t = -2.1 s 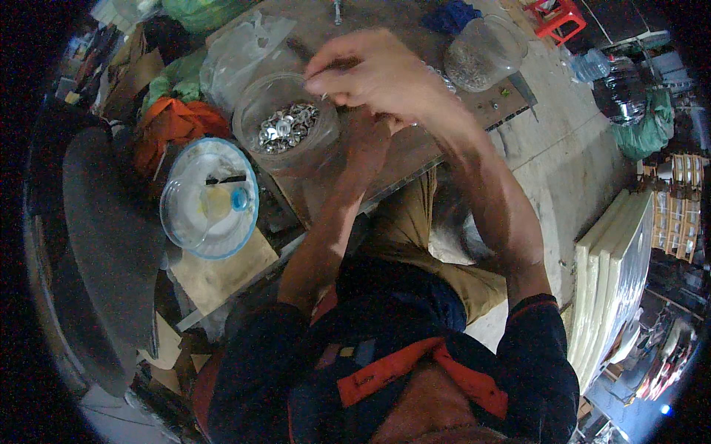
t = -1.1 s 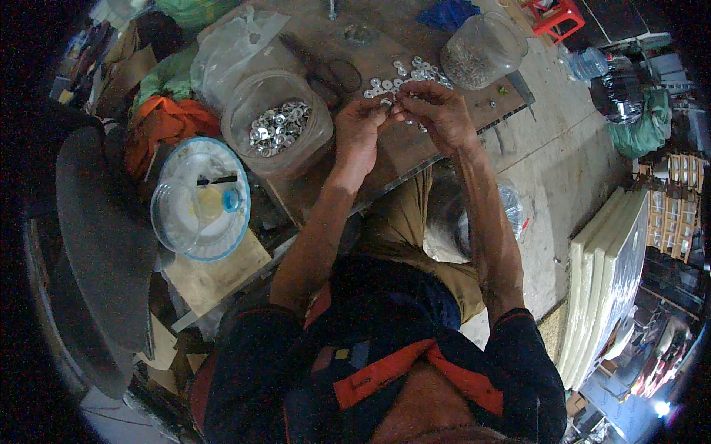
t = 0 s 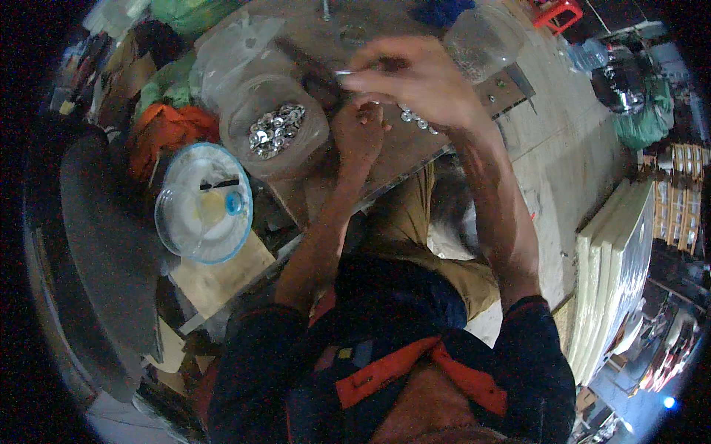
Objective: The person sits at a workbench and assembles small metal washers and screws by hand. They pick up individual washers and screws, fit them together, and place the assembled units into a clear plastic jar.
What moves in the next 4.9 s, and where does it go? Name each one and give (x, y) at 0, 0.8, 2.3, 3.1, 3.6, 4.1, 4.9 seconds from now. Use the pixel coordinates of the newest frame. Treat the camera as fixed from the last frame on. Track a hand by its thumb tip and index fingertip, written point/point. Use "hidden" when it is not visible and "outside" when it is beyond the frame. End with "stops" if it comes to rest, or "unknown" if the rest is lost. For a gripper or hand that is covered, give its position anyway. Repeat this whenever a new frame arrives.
left hand: (379, 106)/(381, 100) (403, 108)/(398, 99) (373, 103)/(374, 99) (372, 104)/(364, 91) (375, 99)/(372, 91) (379, 103)/(378, 96) (396, 97)/(390, 87)
right hand: (350, 84)/(356, 74) (422, 83)/(416, 80) (387, 100)/(387, 96) (337, 63)/(338, 57) (404, 99)/(400, 97) (392, 103)/(389, 99) (295, 91)/(293, 86)

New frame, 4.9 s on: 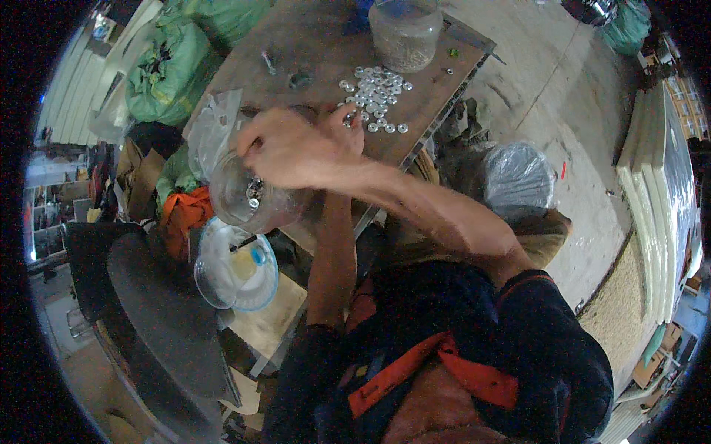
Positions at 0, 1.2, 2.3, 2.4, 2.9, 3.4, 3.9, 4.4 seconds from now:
small metal washer: (348, 121) (369, 102) (262, 133) hidden hidden hidden hidden hidden
left hand: (360, 114)/(352, 107) (372, 106)/(367, 101) (350, 133)/(344, 125) (347, 132)/(336, 120) (355, 132)/(355, 128) (350, 131)/(349, 128) (353, 131)/(352, 129) (357, 131)/(359, 127)
right hand: (253, 159)/(253, 153) (395, 104)/(393, 102) (284, 134)/(282, 130) (256, 142)/(253, 139) (372, 116)/(368, 112) (362, 118)/(360, 116) stops

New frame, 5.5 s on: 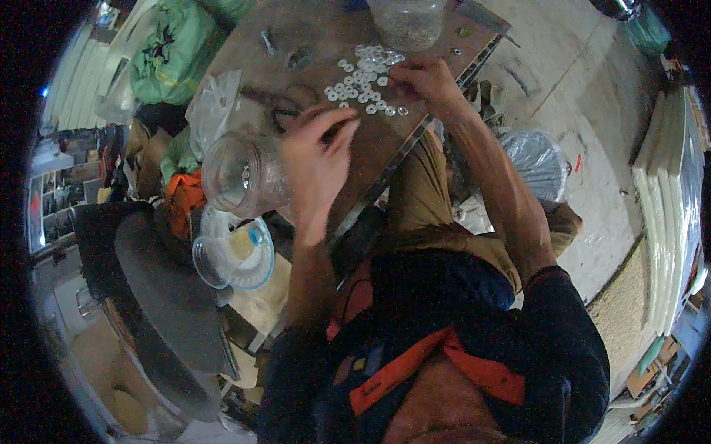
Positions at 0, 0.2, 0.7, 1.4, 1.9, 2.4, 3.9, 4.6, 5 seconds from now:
small metal washer: hidden hidden hidden (356, 107) (289, 107) hidden hidden hidden hidden
left hand: (345, 127)/(339, 111) (370, 114)/(363, 101) (371, 114)/(364, 108) (357, 114)/(351, 105) (342, 109)/(338, 101) (379, 66)/(372, 56) (340, 119)/(340, 115) (353, 98)/(348, 89) (354, 87)/(348, 79)
right hand: (395, 70)/(392, 74) (395, 72)/(395, 75) (394, 85)/(392, 86) (368, 111)/(369, 103) (298, 118)/(300, 105) (343, 60)/(338, 58) (361, 115)/(361, 108) (312, 83)/(312, 84) (381, 85)/(378, 85)

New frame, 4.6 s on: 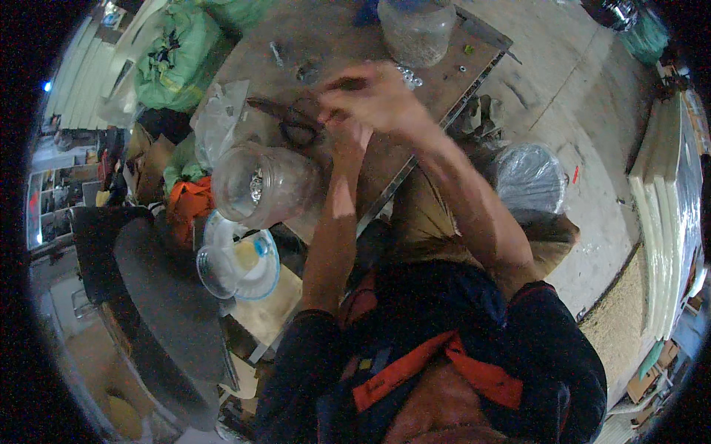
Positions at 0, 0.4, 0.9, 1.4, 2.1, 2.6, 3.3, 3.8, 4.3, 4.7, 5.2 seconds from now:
left hand: (359, 112)/(354, 103) (362, 101)/(356, 94) (355, 127)/(355, 126) (346, 138)/(351, 134) (399, 90)/(394, 84) (388, 103)/(385, 97) (355, 120)/(355, 116) (347, 135)/(347, 132) (350, 139)/(349, 136) (341, 151)/(346, 140) (347, 117)/(342, 110)
right hand: (326, 97)/(325, 98) (390, 101)/(387, 100) (373, 126)/(370, 123) (365, 135)/(368, 132) (313, 107)/(303, 108) (392, 86)/(392, 84) (375, 114)/(372, 111) (365, 131)/(362, 126) (365, 134)/(362, 127) (358, 138)/(356, 131) (319, 114)/(312, 103)

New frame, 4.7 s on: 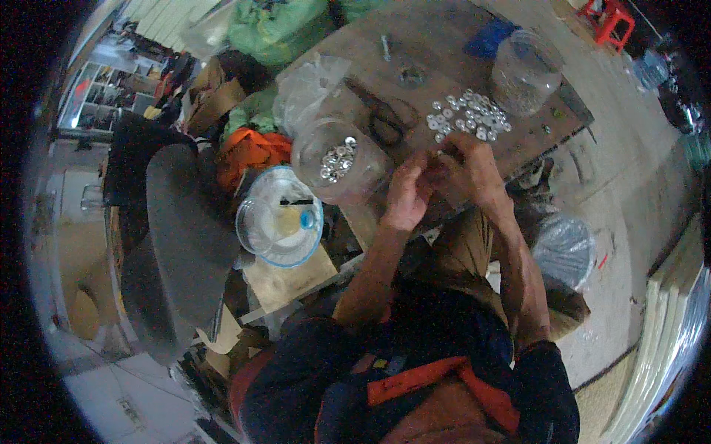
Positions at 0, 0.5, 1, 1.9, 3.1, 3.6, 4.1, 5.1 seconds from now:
left hand: (422, 161)/(429, 153) (433, 133)/(430, 124) (440, 127)/(438, 117) (437, 133)/(436, 127) (487, 149)/(479, 114) (476, 132)/(479, 123) (466, 118)/(471, 112) (443, 131)/(446, 128)
right hand: (444, 156)/(444, 149) (418, 121)/(415, 108) (455, 124)/(458, 116) (447, 137)/(446, 130) (527, 60)/(525, 58) (518, 64)/(512, 52) (514, 64)/(513, 57) (521, 48)/(522, 50)

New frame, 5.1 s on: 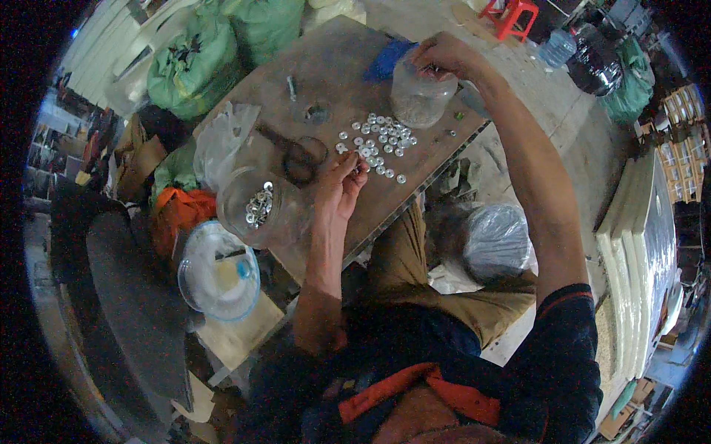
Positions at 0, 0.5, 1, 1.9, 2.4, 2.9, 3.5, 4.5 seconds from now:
small metal washer: hidden hidden (352, 150) (343, 154) (278, 171) hidden hidden hidden
handful of small screws: (433, 69) (439, 65) (387, 131) hidden hidden (355, 156) (362, 163) (363, 167)
left hand: (352, 158)/(355, 156) (356, 157)/(356, 156) (346, 155)/(348, 151) (344, 157)/(343, 153) (335, 167)/(332, 150) (347, 158)/(347, 155) stops
right hand: (417, 64)/(418, 65) (422, 53)/(423, 58) (373, 121)/(372, 119) (353, 151)/(355, 147) (291, 173)/(291, 166) (348, 146)/(342, 143) (356, 152)/(351, 150) (355, 155)/(353, 153)

